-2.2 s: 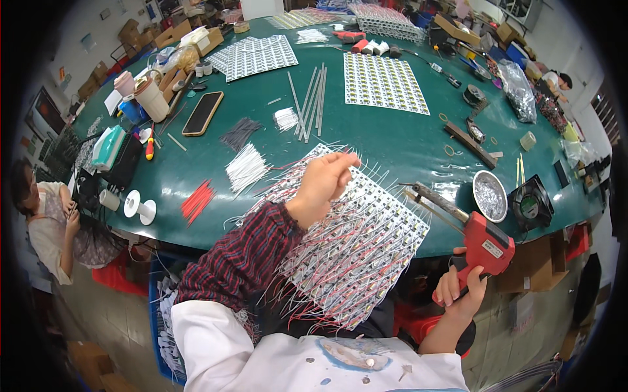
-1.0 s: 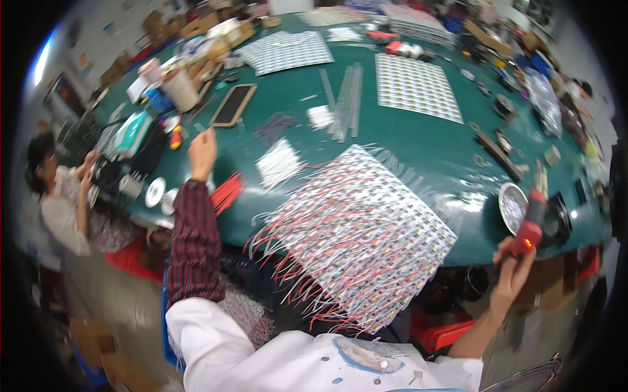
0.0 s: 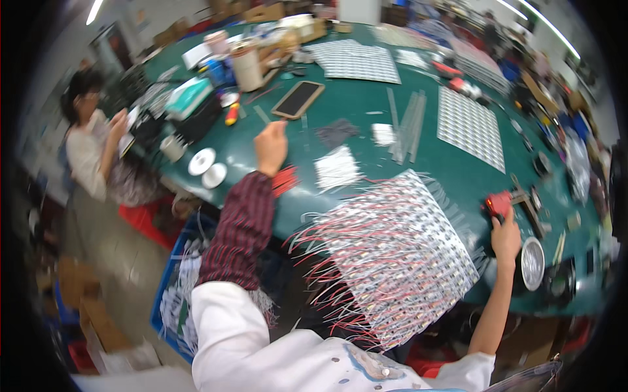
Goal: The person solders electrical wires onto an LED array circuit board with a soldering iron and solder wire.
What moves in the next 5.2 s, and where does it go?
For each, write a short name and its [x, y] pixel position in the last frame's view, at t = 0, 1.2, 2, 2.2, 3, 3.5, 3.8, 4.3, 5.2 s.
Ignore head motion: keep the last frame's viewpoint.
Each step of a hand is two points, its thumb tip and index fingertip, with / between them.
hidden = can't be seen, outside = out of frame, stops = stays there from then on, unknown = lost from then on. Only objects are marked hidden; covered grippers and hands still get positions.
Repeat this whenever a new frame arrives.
LED board with red and white wires: [394, 255] [394, 255] [394, 255] [394, 255] [394, 255] [400, 257] [418, 248] [418, 246] [408, 235]
left hand: [282, 123]/[283, 124] [270, 161]/[267, 162] [235, 247]/[216, 235] [236, 243]/[221, 231] [263, 245]/[245, 230] [260, 240]/[247, 229] [259, 237]/[244, 227] [201, 198]/[177, 192] [245, 176]/[238, 166]
right hand: [495, 221]/[511, 207] [506, 303]/[517, 296] [399, 347]/[433, 336] [397, 344]/[430, 333] [411, 341]/[413, 321] [412, 329]/[413, 319] [441, 314]/[443, 300] [443, 305]/[438, 321] [572, 321]/[574, 323]

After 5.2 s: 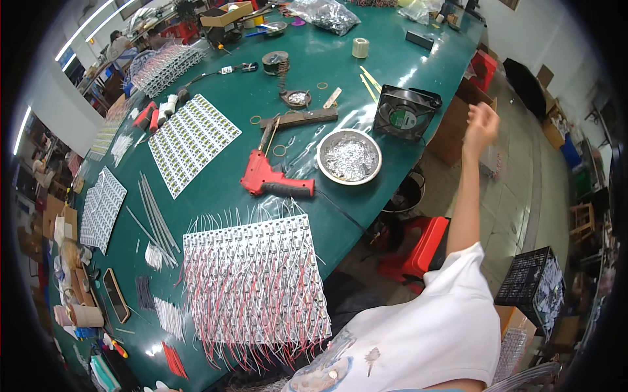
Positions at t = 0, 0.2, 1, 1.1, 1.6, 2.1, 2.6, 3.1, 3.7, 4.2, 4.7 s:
black plastic case: [412, 95] [414, 97] [477, 103] [442, 128] [257, 289] [282, 331] [253, 242] [251, 247] [249, 255] [253, 249] [252, 247]
white plastic spool: [156, 391] [156, 391] [156, 391] [156, 391] [156, 391] [156, 391] [156, 391] [156, 384] [161, 386] [127, 385] hidden
left hand: [158, 384]/[151, 383] [160, 381]/[156, 380] [160, 380]/[148, 387] [163, 377]/[147, 381] [259, 358]/[232, 356] [279, 356]/[261, 351] [158, 388]/outside [159, 377]/[151, 387] [162, 381]/[159, 388] [125, 379]/outside unknown
right hand: [472, 107]/[475, 104] [438, 112]/[441, 99] [475, 125]/[483, 127] [447, 151]/[467, 155] [284, 310]/[290, 303] [273, 334]/[249, 308] [266, 248]/[261, 244] [262, 254]/[258, 250] [261, 265]/[258, 257] [265, 265]/[263, 254] [273, 261]/[270, 253]

